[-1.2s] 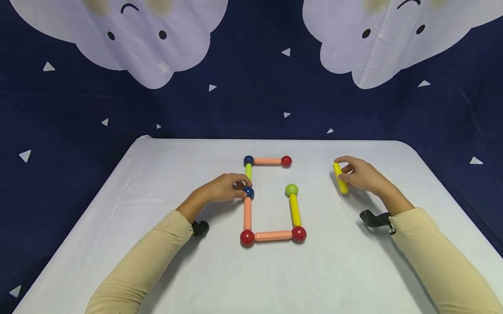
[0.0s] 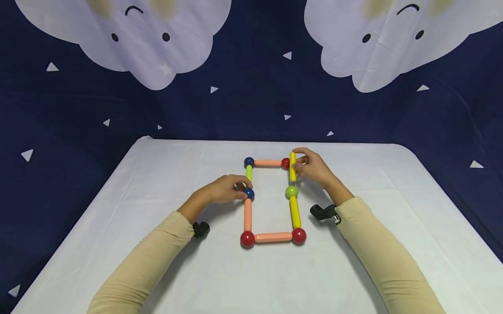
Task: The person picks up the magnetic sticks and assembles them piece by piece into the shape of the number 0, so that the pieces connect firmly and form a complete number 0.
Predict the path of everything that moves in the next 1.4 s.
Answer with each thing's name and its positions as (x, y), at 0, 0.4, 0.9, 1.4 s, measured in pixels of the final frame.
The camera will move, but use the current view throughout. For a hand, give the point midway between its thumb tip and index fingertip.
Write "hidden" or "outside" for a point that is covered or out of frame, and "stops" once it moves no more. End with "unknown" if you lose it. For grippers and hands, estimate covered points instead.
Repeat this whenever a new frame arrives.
right hand: (294, 158) (291, 164) (291, 166) (288, 169)

